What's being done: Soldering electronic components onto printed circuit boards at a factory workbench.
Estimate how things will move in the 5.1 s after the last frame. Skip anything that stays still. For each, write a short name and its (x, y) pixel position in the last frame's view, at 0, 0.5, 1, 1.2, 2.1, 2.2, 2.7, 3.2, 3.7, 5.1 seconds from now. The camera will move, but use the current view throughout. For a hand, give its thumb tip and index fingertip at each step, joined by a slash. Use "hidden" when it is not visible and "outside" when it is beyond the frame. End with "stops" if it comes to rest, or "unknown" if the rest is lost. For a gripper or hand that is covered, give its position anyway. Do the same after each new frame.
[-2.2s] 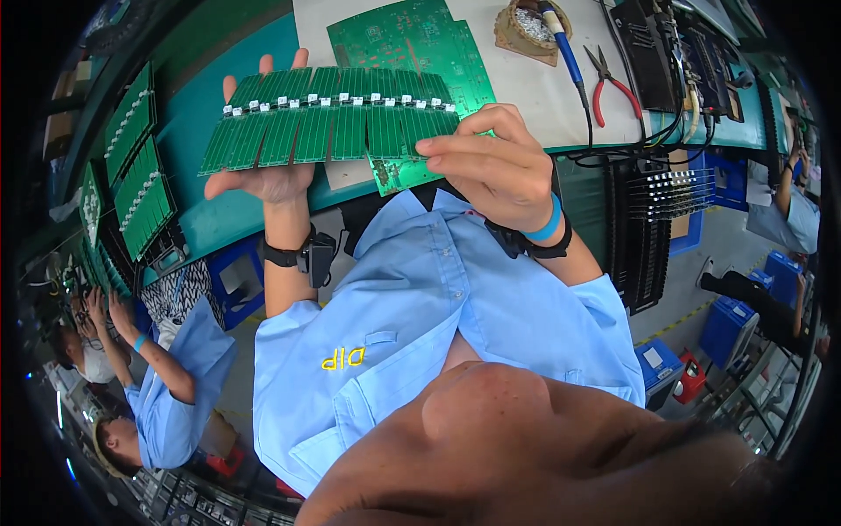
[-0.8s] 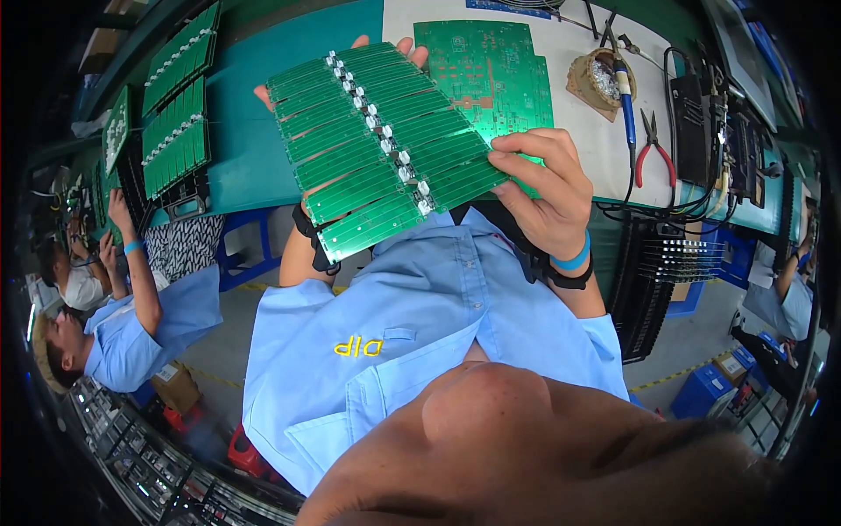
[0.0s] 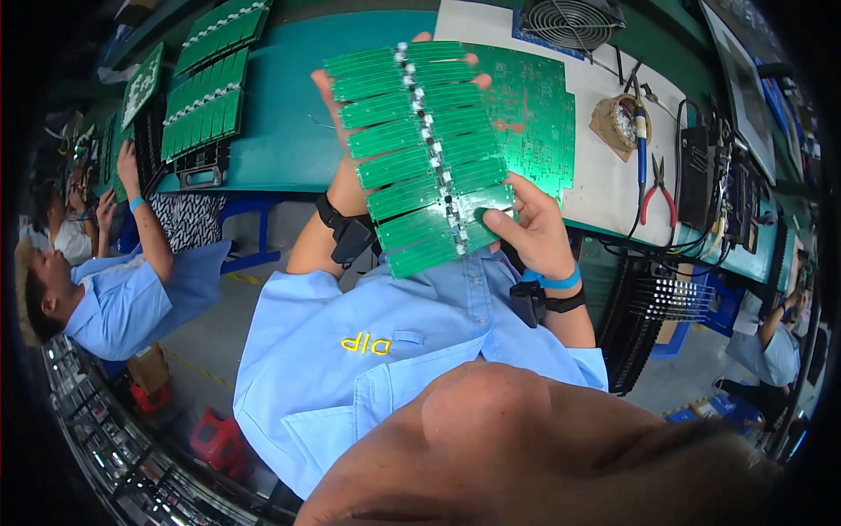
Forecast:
green circuit board panel with a row of white connectors: (423, 147) (484, 161) (712, 325) (683, 365) (696, 351) (689, 317) (652, 288) (664, 339) (667, 311) (662, 312)
left hand: (317, 72)/(430, 41) (427, 147)/(423, 104) (490, 114)/(478, 75) (507, 124)/(494, 86) (588, 203)/(595, 157) (622, 272)/(641, 232) (662, 309)/(658, 298) (640, 355)/(662, 344) (537, 194)/(535, 185) (523, 251)/(512, 240)
right hand: (490, 222)/(489, 172) (496, 256)/(508, 222) (694, 341)/(699, 331) (673, 370)/(670, 370) (681, 373)/(686, 362) (672, 361)/(681, 345) (639, 338)/(660, 332) (648, 356)/(648, 355) (671, 324)/(664, 324) (525, 273)/(525, 270)

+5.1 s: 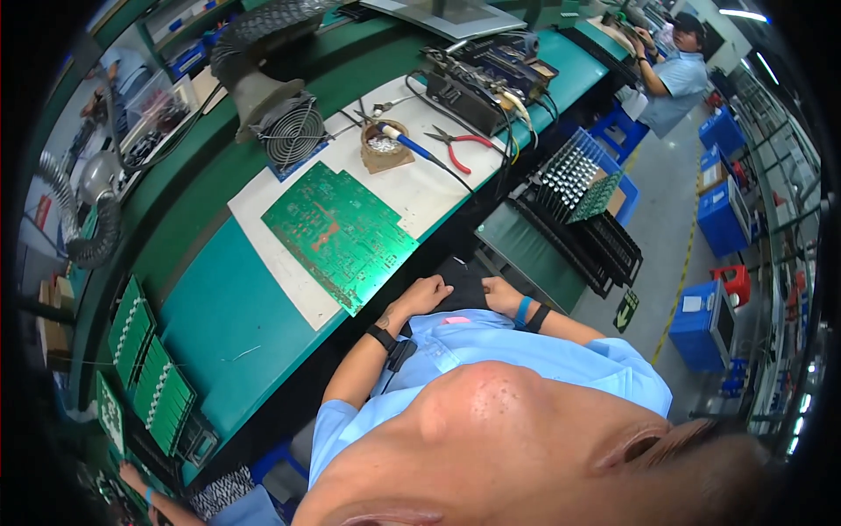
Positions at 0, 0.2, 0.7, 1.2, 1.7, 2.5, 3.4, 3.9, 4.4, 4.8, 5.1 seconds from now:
black smartphone: hidden hidden hidden hidden (513, 269) (539, 242) (534, 185) (521, 190) (510, 197) (514, 205) (517, 253)
left hand: (450, 288)/(438, 291) (430, 264)/(424, 265) (432, 248)/(424, 249) (423, 231)/(413, 223) (398, 252)/(389, 246) (386, 271)/(376, 268) (388, 264)/(381, 262) (466, 250)/(463, 238) (489, 268)/(479, 258) (484, 268)/(479, 259) (477, 262)/(473, 253)
right hand: (472, 295)/(471, 294) (459, 282)/(447, 280) (450, 278)/(447, 287) (464, 260)/(455, 271) (517, 258)/(512, 263) (546, 237)/(524, 247) (563, 178)/(517, 173) (547, 181)/(504, 179) (538, 187)/(495, 186) (541, 197)/(499, 195) (525, 241)/(504, 244)

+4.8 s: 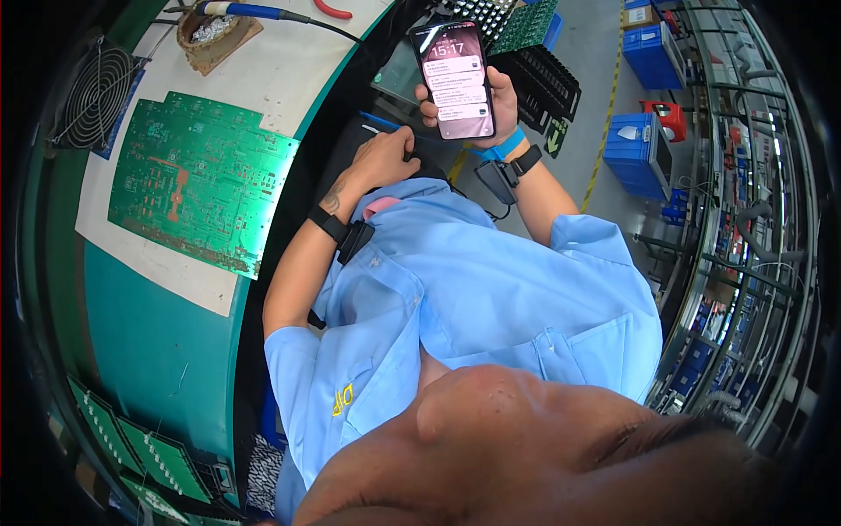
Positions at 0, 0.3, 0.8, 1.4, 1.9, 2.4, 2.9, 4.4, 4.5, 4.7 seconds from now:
black smartphone: (456, 80) (459, 139) (422, 170) hidden hidden hidden hidden hidden hidden hidden
left hand: (414, 165)/(404, 153) (401, 157)/(393, 145) (419, 167)/(408, 154) (480, 127)/(469, 105) (471, 118)/(466, 125) (416, 82)/(405, 97) (330, 92)/(323, 98) (212, 369)/(173, 363) (195, 362)/(154, 362) (180, 319)/(135, 317)
right hand: (500, 66)/(429, 67) (470, 122)/(437, 127) (418, 150)/(404, 136) (486, 28)/(468, 20) (486, 41)/(474, 38) (397, 89)/(389, 82) (393, 106)/(369, 97) (376, 154)/(349, 134) (369, 130)/(343, 109) outside

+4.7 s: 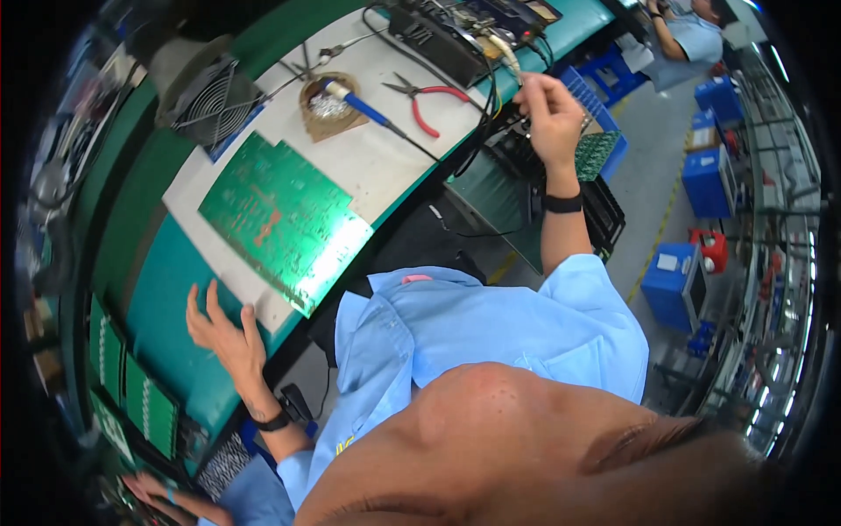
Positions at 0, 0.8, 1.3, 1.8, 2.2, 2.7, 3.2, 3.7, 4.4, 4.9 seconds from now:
left hand: (248, 304)/(210, 285) (217, 247)/(185, 214) (238, 191)/(194, 159) (225, 268)/(165, 230) (214, 373)/(147, 354) (435, 501)/(410, 491) (426, 498)/(411, 500) (440, 475)/(447, 478) (478, 435)/(471, 437) (497, 442)/(492, 444)
right hand: (517, 85)/(510, 79) (531, 13)/(528, 18) (505, 128)/(484, 146) (536, 223)/(526, 227) (632, 392)/(626, 383) (624, 382)/(619, 382) (610, 388)/(604, 383) (642, 97)/(637, 107) (570, 5)/(564, 10) (575, 10)/(569, 15)

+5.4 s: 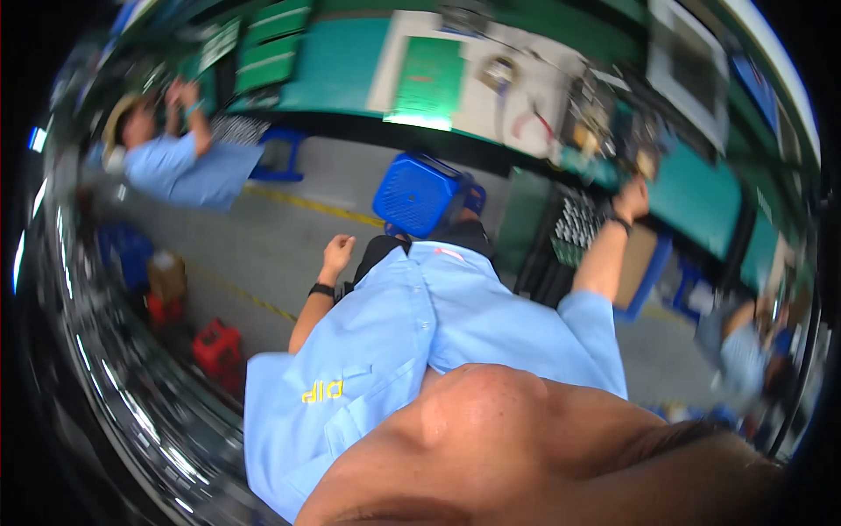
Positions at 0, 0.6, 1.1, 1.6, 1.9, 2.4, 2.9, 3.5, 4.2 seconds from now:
left hand: (352, 237)/(349, 239) (343, 271)/(338, 271) (284, 317)/(298, 322) (272, 402)/(263, 392) (268, 417)/(266, 415) (240, 404)/(241, 403) (234, 411)/(234, 410) (250, 427)/(248, 426) (271, 437)/(271, 438)
right hand: (636, 176)/(636, 174) (639, 203)/(643, 204) (432, 262)/(439, 254) (244, 359)/(243, 356) (252, 402)/(249, 397) (238, 402)/(238, 399) (233, 394)/(233, 390) (237, 405)/(238, 405) (283, 428)/(281, 428)

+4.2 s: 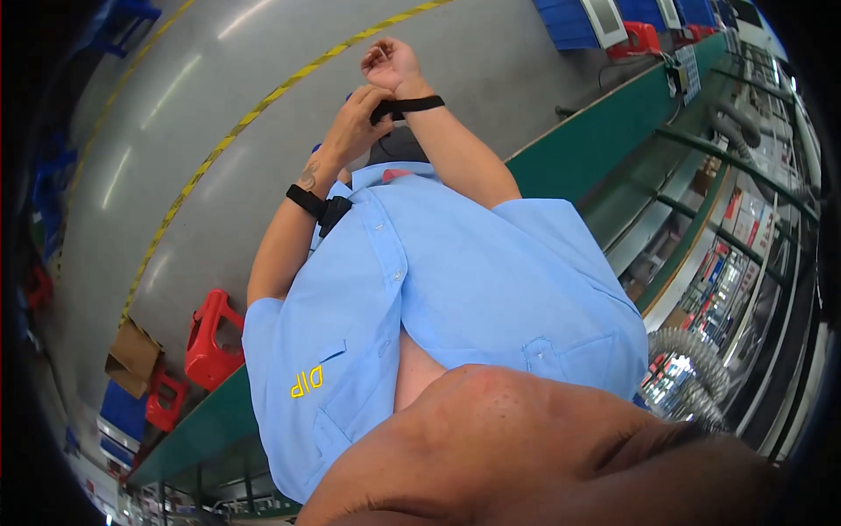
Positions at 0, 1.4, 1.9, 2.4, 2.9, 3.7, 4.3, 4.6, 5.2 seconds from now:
left hand: (391, 113)/(390, 95) (422, 174)/(422, 160) (419, 181)/(416, 171) (413, 188)/(409, 174) (465, 133)/(468, 112) (201, 189)/(202, 183) (224, 260)/(217, 253) (178, 272)/(184, 267) (167, 278)/(172, 280)
right hand: (383, 34)/(379, 39) (433, 110)/(424, 108) (412, 137)/(400, 128) (407, 199)/(406, 157) (461, 116)/(467, 106) (484, 190)/(505, 183) (248, 366)/(242, 369) (247, 363)/(239, 362) (231, 354)/(220, 348)

